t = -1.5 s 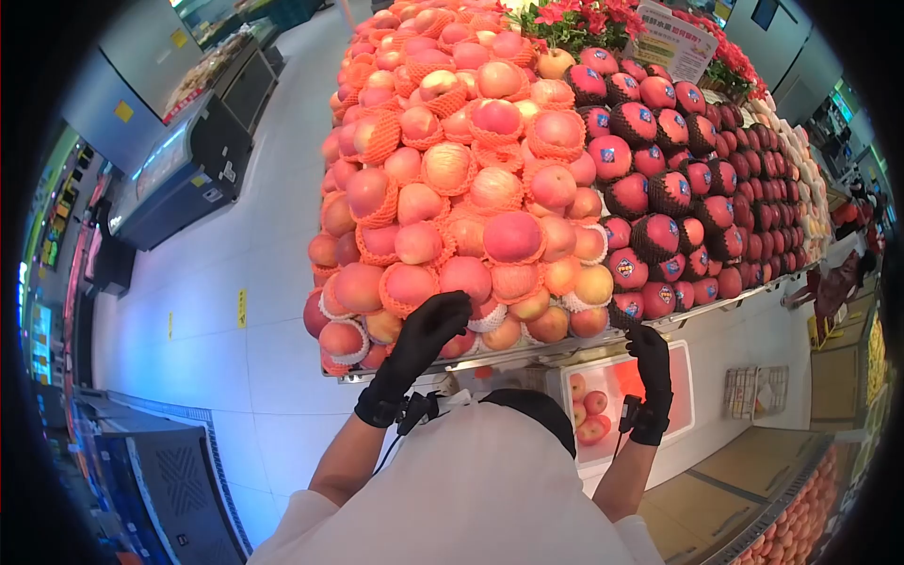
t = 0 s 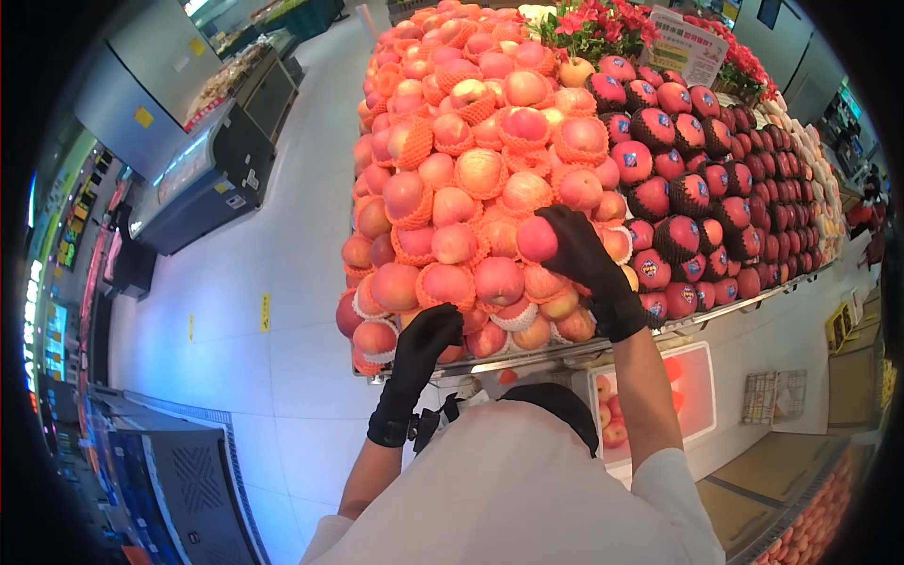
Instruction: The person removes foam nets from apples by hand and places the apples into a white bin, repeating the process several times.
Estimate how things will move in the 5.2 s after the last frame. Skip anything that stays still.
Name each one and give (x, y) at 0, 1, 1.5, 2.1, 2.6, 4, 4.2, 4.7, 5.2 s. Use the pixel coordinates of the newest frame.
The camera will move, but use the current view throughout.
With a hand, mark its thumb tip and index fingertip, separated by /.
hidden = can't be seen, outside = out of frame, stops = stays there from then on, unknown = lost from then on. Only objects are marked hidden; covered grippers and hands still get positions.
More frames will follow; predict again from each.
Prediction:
large red apple: (537, 239) (524, 272) (528, 267) (535, 279) (537, 274) (527, 280) (526, 279) (492, 264) (498, 269)
orange foam net: (524, 254) (500, 257) (499, 261) (503, 264) (500, 276) (498, 268) (496, 268) (519, 282) (530, 284)
left hand: (451, 331)/(453, 312) (507, 289)/(506, 259) (504, 289)/(498, 255) (502, 297)/(491, 256) (489, 276)/(491, 262) (528, 320)/(489, 245) (526, 317)/(491, 246) (503, 288)/(503, 259) (504, 292)/(498, 264)
right hand: (546, 253)/(542, 216) (520, 303)/(546, 245) (523, 303)/(551, 242) (515, 307)/(555, 248) (515, 313)/(559, 245) (511, 321)/(554, 253) (511, 321)/(553, 251) (528, 309)/(553, 252) (531, 303)/(543, 253)

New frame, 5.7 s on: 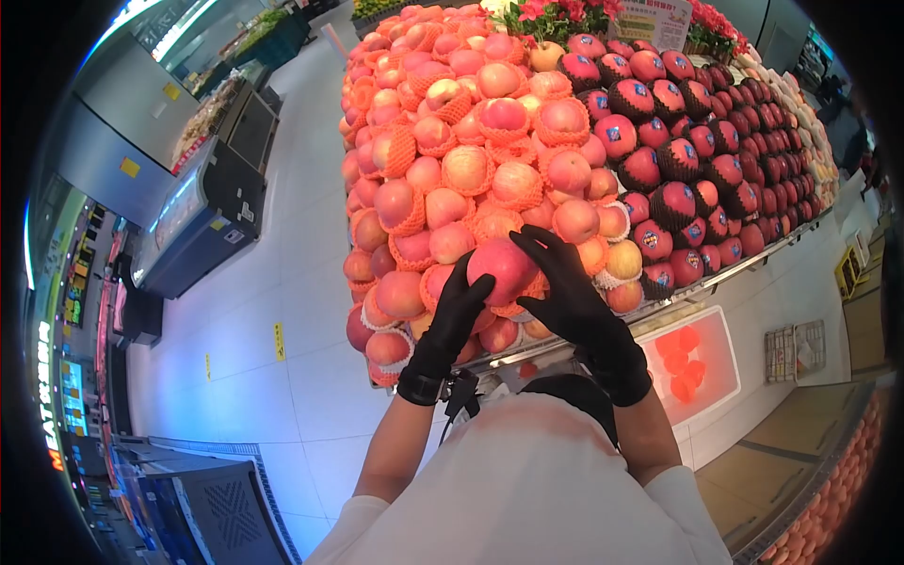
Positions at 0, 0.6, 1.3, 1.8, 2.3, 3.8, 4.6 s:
large red apple: (500, 270) (527, 276) (622, 251) (644, 266) (681, 318) (685, 380) (659, 353)
orange foam net: (525, 288) (486, 270) (501, 269) (510, 282) (520, 298) (562, 305) (552, 325)
left hand: (485, 280)/(487, 256) (505, 300)/(486, 242) (484, 283)/(473, 246) (492, 289)/(489, 255) (499, 301)/(506, 265) (552, 302)/(552, 290) (539, 326)/(546, 310)
right hand: (525, 298)/(524, 238) (531, 296)/(533, 253) (643, 254)/(622, 241) (670, 269)/(643, 257) (644, 327)/(673, 307) (679, 390)/(688, 378) (658, 370)/(661, 354)

